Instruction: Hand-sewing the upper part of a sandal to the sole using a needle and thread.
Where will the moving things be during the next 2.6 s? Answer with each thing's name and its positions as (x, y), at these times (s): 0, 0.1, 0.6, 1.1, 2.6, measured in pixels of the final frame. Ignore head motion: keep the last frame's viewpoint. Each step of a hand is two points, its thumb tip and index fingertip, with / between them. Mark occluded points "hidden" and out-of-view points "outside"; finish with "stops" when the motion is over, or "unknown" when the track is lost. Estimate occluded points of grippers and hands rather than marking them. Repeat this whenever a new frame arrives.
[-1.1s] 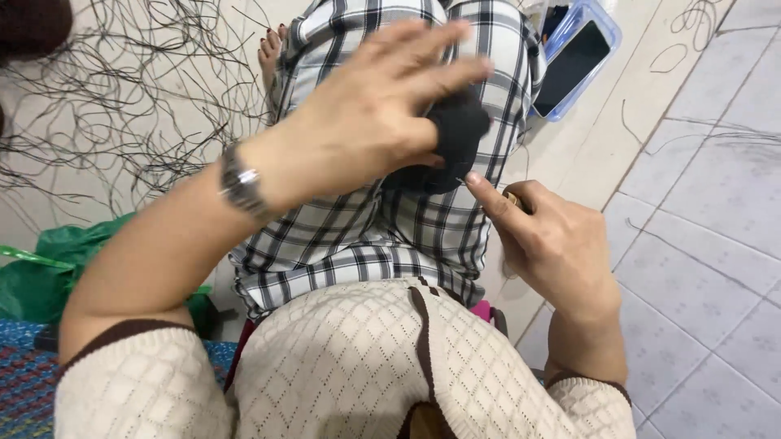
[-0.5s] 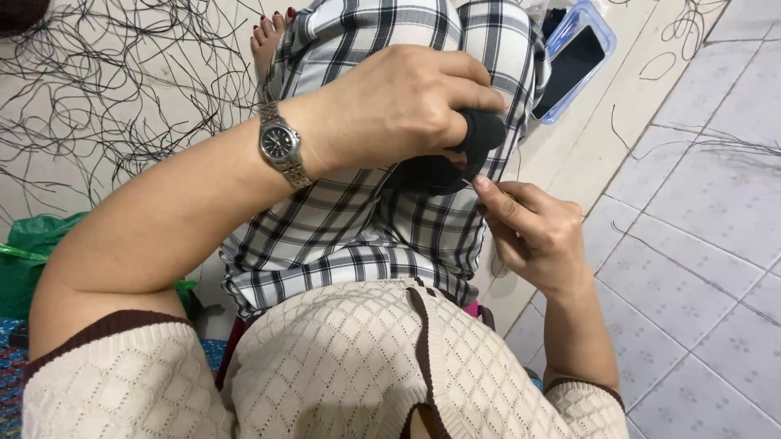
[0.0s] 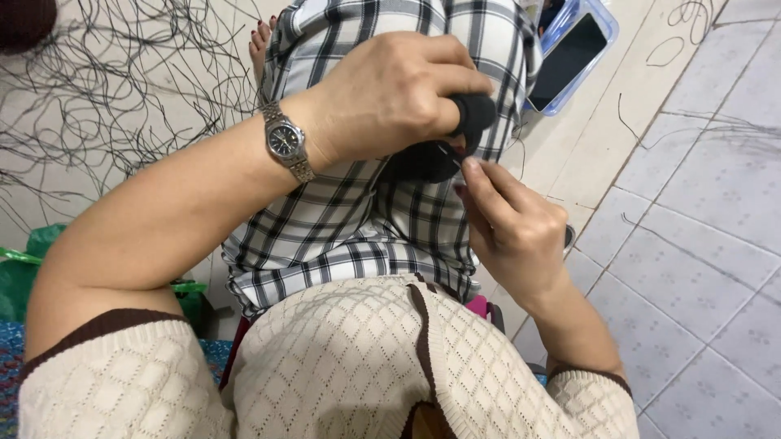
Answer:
wooden-handled sewing awl: (461, 162) (456, 160) (466, 201) (456, 193) (703, 227)
left hand: (460, 107)/(438, 117) (459, 119)/(443, 115) (416, 219)/(388, 224) (411, 208)/(417, 189) (115, 58)/(79, 34)
right hand: (470, 187)/(467, 163) (469, 186)/(467, 162) (472, 205)/(476, 194) (469, 200)/(469, 190) (749, 228)/(719, 228)

